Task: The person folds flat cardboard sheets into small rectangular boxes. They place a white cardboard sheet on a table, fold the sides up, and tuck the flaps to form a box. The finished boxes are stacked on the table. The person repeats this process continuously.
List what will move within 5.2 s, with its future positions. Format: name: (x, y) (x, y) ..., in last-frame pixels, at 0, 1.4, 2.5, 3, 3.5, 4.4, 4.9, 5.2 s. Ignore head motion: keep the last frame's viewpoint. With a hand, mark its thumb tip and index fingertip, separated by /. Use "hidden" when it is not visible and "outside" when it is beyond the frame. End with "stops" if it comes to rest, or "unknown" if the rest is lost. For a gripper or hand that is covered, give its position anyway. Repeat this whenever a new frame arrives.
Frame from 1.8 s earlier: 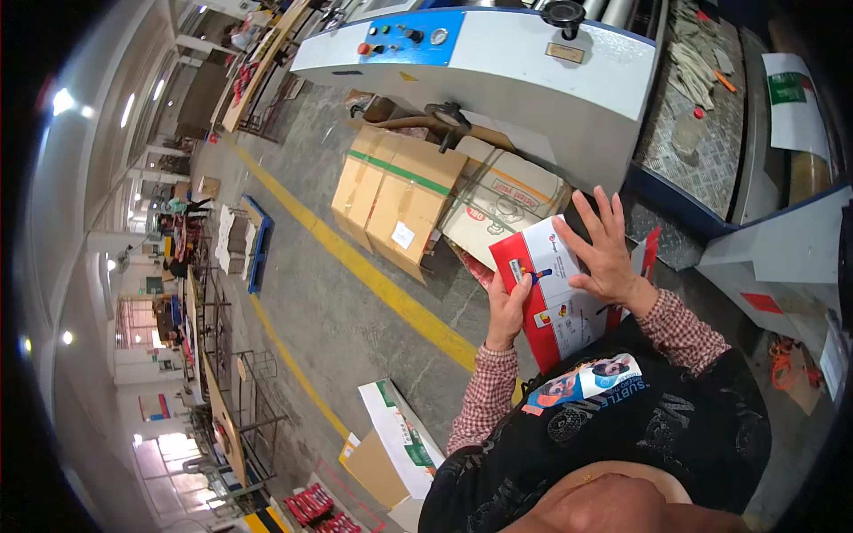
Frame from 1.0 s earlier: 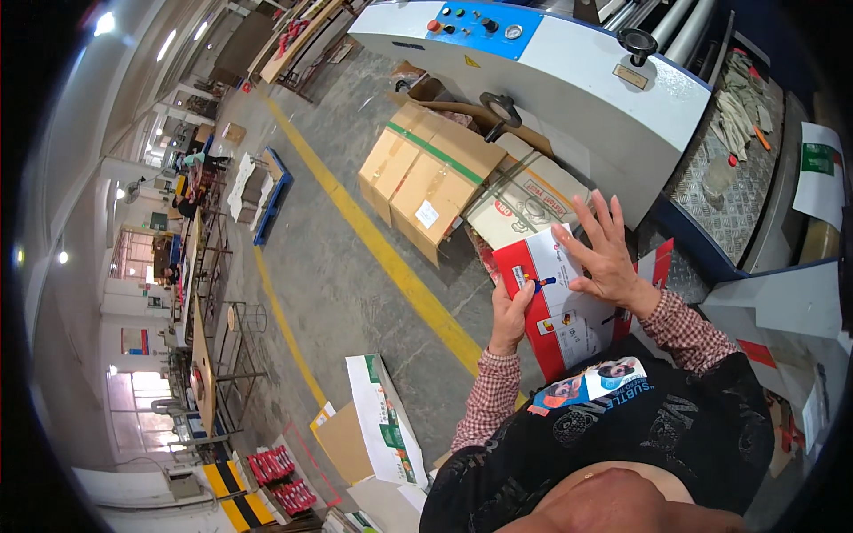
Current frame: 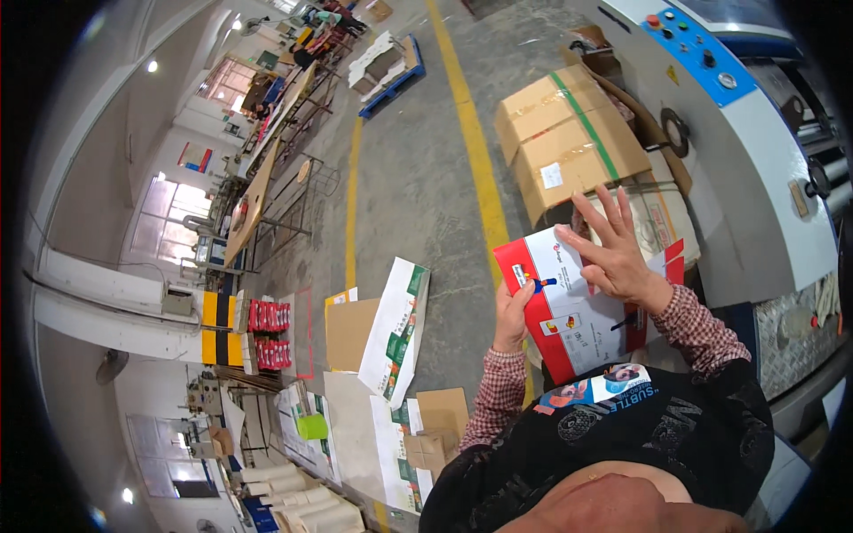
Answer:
red and white cardboard box blank: (570, 296) (350, 169) (372, 78) (386, 44) (388, 27) outside outside outside
left hand: (531, 282)/(527, 256) (322, 195)/(331, 188) (349, 106)/(358, 99) (364, 64)/(373, 58) (377, 34)/(387, 32) outside/(391, 1) outside outside

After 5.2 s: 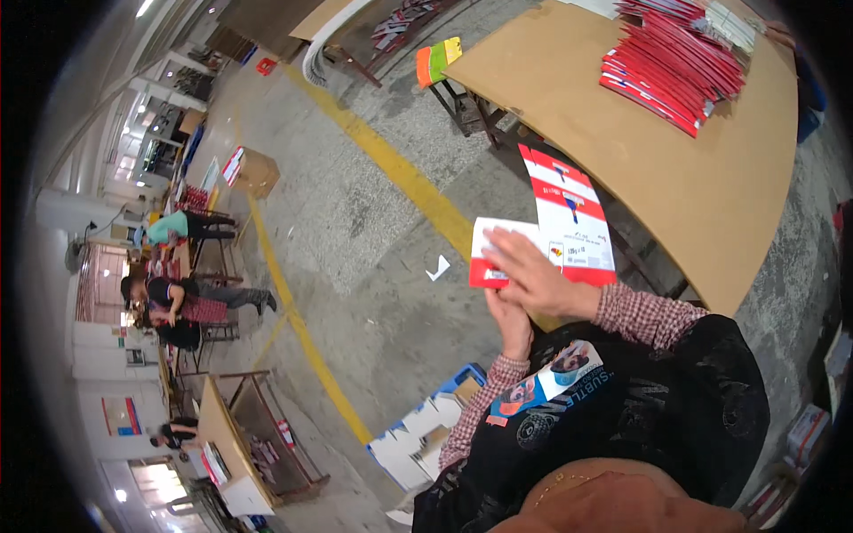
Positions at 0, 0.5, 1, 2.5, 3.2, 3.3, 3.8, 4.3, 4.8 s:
red and white cardboard box blank: (565, 229) (463, 87) (460, 38) (496, 58) (560, 116) (559, 137) (649, 175) (650, 102) (641, 102)
left hand: (516, 276)/(500, 260) (438, 115)/(439, 105) (442, 50)/(450, 45) (502, 46)/(517, 50) (502, 81)/(505, 94) (482, 70)/(481, 82) (526, 3)/(525, 4) outside/(545, 9) outside
right hand: (502, 289)/(489, 248) (445, 89)/(435, 71) (454, 21)/(457, 16) (548, 37)/(551, 43) (524, 113)/(529, 133) (517, 125)/(528, 149) (636, 166)/(654, 183) (608, 83)/(620, 90) (542, 63)/(555, 71)

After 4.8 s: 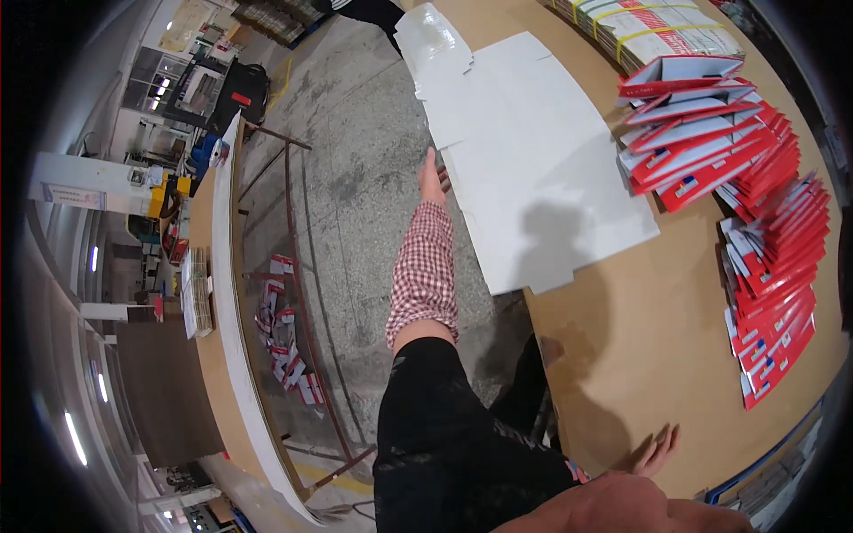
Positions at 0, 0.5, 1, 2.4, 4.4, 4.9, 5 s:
red and white cardboard box blank: (530, 163) (530, 181) (569, 265) (634, 477) (627, 500) stops
left hand: (432, 150)/(434, 160) (459, 147)/(458, 144) (492, 208)/(490, 200) (584, 482)/(598, 480) (552, 447)/(576, 455) (566, 421)/(567, 397) (565, 416)/(556, 390)
right hand: (656, 442)/(671, 427) (650, 443)/(673, 430) (641, 440)/(653, 433) (609, 526)/(628, 531) (565, 485)/(586, 476) stops

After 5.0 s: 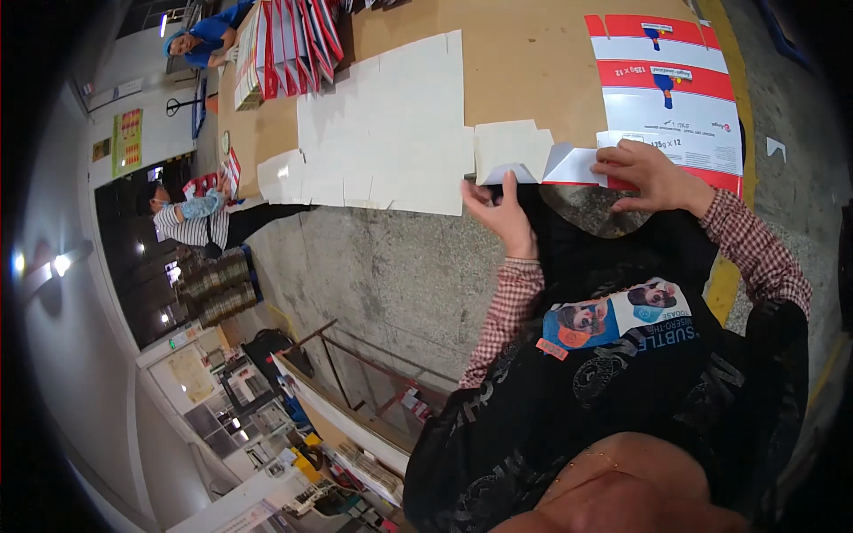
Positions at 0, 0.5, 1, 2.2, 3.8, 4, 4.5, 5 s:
red and white cardboard box blank: (658, 113) (658, 115) (674, 115) (629, 61) hidden hidden hidden hidden
red and white cardboard box blank: (380, 133) (380, 133) (380, 133) (380, 133) (652, 108) (663, 91) (671, 102) (748, 141)
left hand: (505, 172)/(473, 176) (520, 171)/(503, 161) (617, 196)/(591, 114) (537, 130)/(494, 104) (616, 186)/(629, 154) (631, 151)/(628, 141) (577, 149)/(569, 130) (698, 243)/(713, 175)
right hand: (620, 209)/(601, 167) (601, 201)/(583, 159) (669, 187)/(649, 135) (712, 126)/(706, 77) (732, 177)/(730, 162) (733, 150)/(737, 133) (675, 183)/(672, 147) (749, 178)/(757, 162)

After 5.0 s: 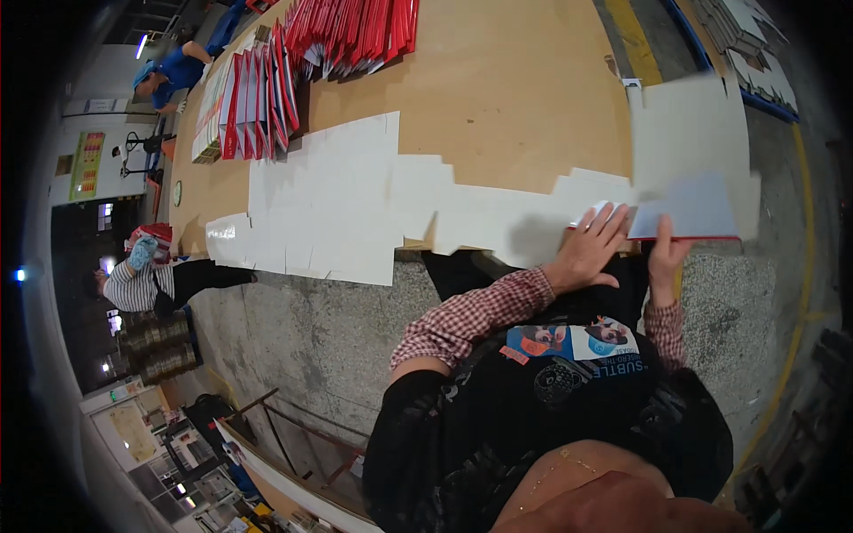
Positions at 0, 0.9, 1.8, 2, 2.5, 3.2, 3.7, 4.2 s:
red and white cardboard box blank: (660, 187) (569, 161) (573, 179) (575, 179) (581, 173) (573, 123) (464, 9) (422, 20)
left hand: (615, 286)/(623, 224) (471, 237)/(459, 234) (437, 258)/(413, 245) (443, 247)/(428, 247) (538, 245)/(512, 182) (538, 192)/(515, 160) (398, 278)/(367, 261) (426, 250)/(426, 231)
right hand: (658, 219)/(666, 203) (586, 227)/(574, 213) (532, 263)/(519, 237) (532, 262)/(518, 236) (571, 245)/(551, 199) (567, 211)/(587, 182) (487, 12)/outside (492, 174)/(456, 146)

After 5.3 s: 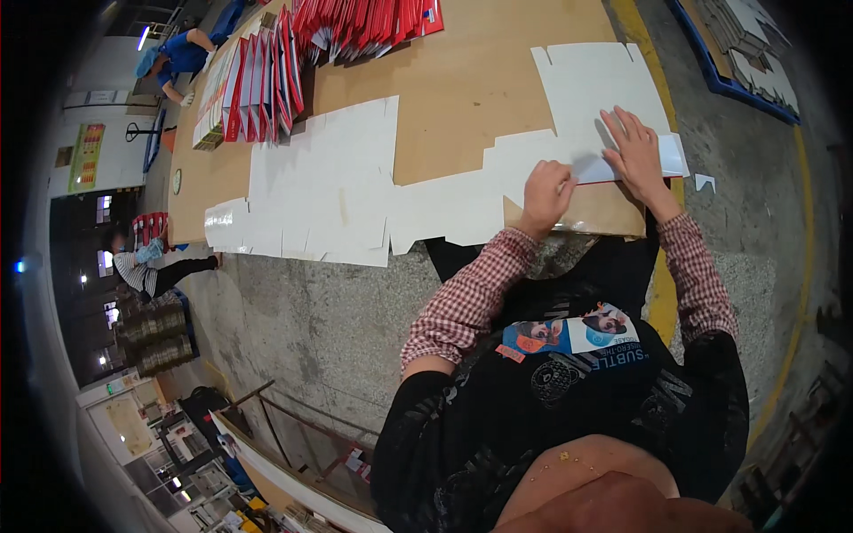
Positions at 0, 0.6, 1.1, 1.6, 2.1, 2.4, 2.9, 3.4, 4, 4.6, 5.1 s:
red and white cardboard box blank: (586, 133) (616, 157) (668, 179) (605, 139) (572, 150) (575, 148) (574, 162) (584, 163) (594, 162) (614, 150) (507, 35)
left hand: (576, 194)/(576, 164) (537, 206)/(530, 186) (617, 286)/(639, 222) (524, 214)/(514, 205) (475, 215)/(465, 210) (476, 205)/(466, 198) (450, 250)/(428, 218) (543, 246)/(523, 175) (549, 222)/(532, 172) (522, 156)/(520, 132) (392, 248)/(364, 236)
right hand: (604, 150)/(605, 114) (621, 203)/(610, 178) (673, 215)/(686, 202) (599, 204)/(603, 148) (525, 212)/(512, 173) (520, 221)/(501, 171) (535, 245)/(520, 216) (564, 233)/(541, 190) (579, 227)/(566, 190) (650, 208)/(658, 195) (561, 28)/(546, 5)

